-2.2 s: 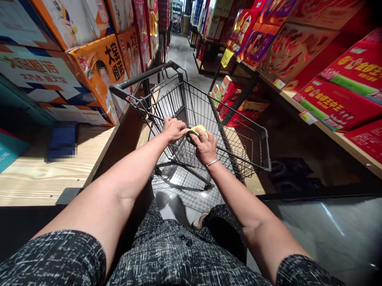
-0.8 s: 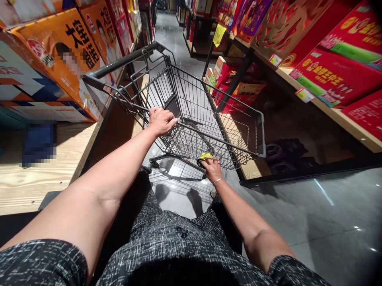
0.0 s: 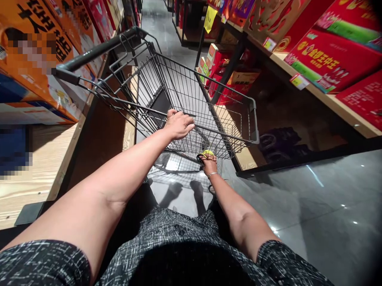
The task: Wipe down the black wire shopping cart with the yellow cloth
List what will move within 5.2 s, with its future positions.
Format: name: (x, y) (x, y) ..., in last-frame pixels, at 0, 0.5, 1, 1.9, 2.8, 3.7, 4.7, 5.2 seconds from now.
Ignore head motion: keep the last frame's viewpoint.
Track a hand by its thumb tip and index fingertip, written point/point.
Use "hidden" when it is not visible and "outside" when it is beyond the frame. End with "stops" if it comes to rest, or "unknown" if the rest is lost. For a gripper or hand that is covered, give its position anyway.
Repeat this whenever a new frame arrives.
black wire shopping cart: (173, 103) (169, 100) (172, 104) (170, 103) (177, 104) (176, 104) (179, 100) (181, 99)
yellow cloth with black grip: (206, 156) (232, 138) (211, 144) (193, 123) (222, 148) (196, 157) (211, 156) (203, 149)
left hand: (194, 124)/(192, 127) (193, 120)/(191, 125) (191, 123)/(188, 127) (189, 117)/(191, 118) (196, 134)/(198, 129) (203, 132)/(202, 132) (200, 131)/(198, 130) (196, 133)/(197, 134)
right hand: (206, 164)/(200, 157) (229, 147)/(227, 139) (210, 154)/(203, 145) (190, 134)/(182, 123) (224, 155)/(220, 146) (195, 161)/(190, 159) (213, 166)/(207, 158) (205, 161)/(198, 151)

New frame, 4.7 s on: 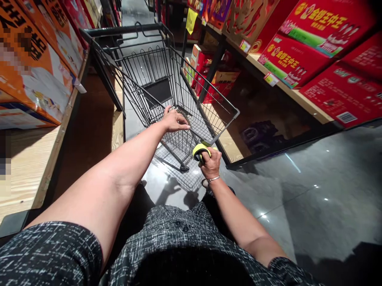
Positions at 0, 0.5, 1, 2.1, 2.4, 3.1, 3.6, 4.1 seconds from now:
black wire shopping cart: (167, 99) (170, 99) (167, 100) (164, 107) (164, 106) (167, 103) stops
yellow cloth with black grip: (201, 151) (193, 144) (211, 140) (205, 139) (176, 152) (169, 170) (178, 153) (178, 158)
left hand: (190, 128)/(187, 127) (185, 130)/(187, 131) (191, 142)/(196, 136) (171, 142)/(162, 148) (169, 140)/(159, 146) (165, 137)/(157, 142) (171, 136)/(168, 144) (167, 137)/(163, 141)
right hand: (204, 160)/(198, 153) (196, 155)/(189, 147) (214, 146)/(207, 138) (209, 148)/(202, 138) (175, 161)/(170, 157) (173, 171)/(168, 172) (179, 158)/(175, 159) (182, 159)/(177, 159)

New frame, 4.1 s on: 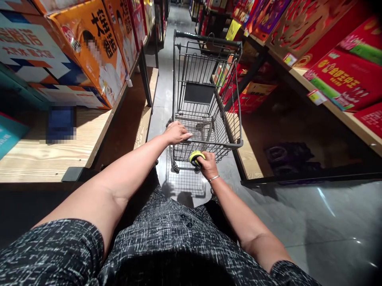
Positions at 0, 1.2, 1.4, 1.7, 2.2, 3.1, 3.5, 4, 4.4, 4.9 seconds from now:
black wire shopping cart: (201, 103) (198, 104) (198, 104) (196, 102) (191, 103) (190, 99) (191, 100) (188, 100) (187, 101) (184, 102)
yellow cloth with black grip: (196, 158) (214, 141) (206, 153) (193, 164) (195, 142) (185, 158) (194, 151) (184, 159) (189, 142) (205, 117)
left hand: (192, 136)/(186, 139) (180, 131)/(189, 126) (196, 141)/(197, 137) (192, 135)/(184, 140) (180, 130)/(176, 135) (190, 136)/(194, 137) (189, 131)/(188, 137) (181, 126)/(180, 139) (181, 127)/(180, 140) (181, 130)/(178, 141)
right hand: (200, 160)/(195, 159) (215, 149)/(211, 143) (206, 160)/(203, 154) (196, 170)/(190, 166) (195, 147)/(190, 147) (188, 164)/(182, 161) (194, 155)/(191, 154) (188, 167)/(184, 158) (190, 148)/(184, 143) (210, 119)/(203, 118)

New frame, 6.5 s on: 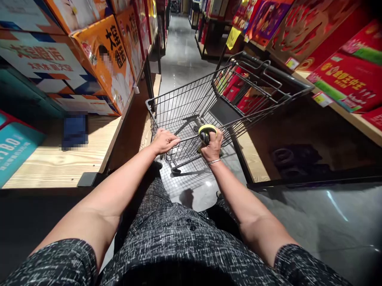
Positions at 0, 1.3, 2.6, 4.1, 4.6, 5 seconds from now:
black wire shopping cart: (209, 111) (223, 116) (225, 117) (224, 122) (223, 127) (217, 126)
yellow cloth with black grip: (207, 133) (191, 148) (229, 126) (186, 159) (219, 137) (191, 159)
left hand: (179, 140)/(177, 145) (182, 137)/(182, 139) (178, 139)/(179, 135) (170, 138)/(170, 134) (176, 140)/(178, 129) (186, 142)/(188, 131)
right hand: (205, 141)/(205, 131) (194, 156)/(187, 151) (224, 137)/(228, 124) (188, 163)/(183, 162) (220, 144)/(217, 135) (194, 165)/(187, 161)

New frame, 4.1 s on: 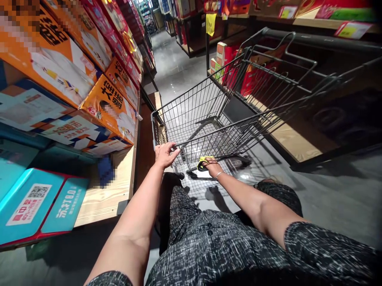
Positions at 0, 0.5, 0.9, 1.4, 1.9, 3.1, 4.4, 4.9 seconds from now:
black wire shopping cart: (224, 115) (225, 121) (217, 123) stops
yellow cloth with black grip: (203, 163) (224, 133) (208, 161) (196, 140) (298, 103) (212, 162) (249, 136) (230, 152)
left hand: (178, 150)/(177, 146) (184, 150)/(183, 139) (193, 149)/(192, 138) (187, 150)/(191, 138) (189, 148)/(191, 140) (197, 145)/(197, 138) stops
right hand: (207, 166)/(201, 166) (228, 139)/(221, 132) (212, 167)/(205, 165) (203, 144)/(194, 141) (301, 113)/(300, 106) (218, 165)/(212, 164) (249, 142)/(245, 137) (234, 158)/(229, 157)

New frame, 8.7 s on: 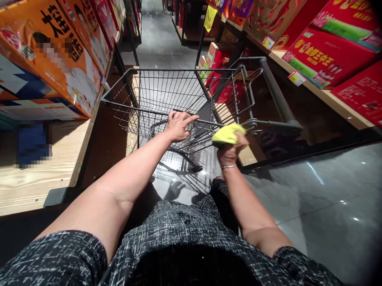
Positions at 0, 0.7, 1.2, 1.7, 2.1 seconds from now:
yellow cloth with black grip: (227, 135) (199, 151) (197, 142) (227, 131) (259, 119)
left hand: (188, 131)/(198, 117) (186, 131)/(198, 118) (185, 131)/(198, 118) (185, 131)/(198, 119) (196, 132)/(195, 118)
right hand: (220, 143)/(219, 135) (205, 155)/(200, 155) (200, 150)/(194, 148) unknown

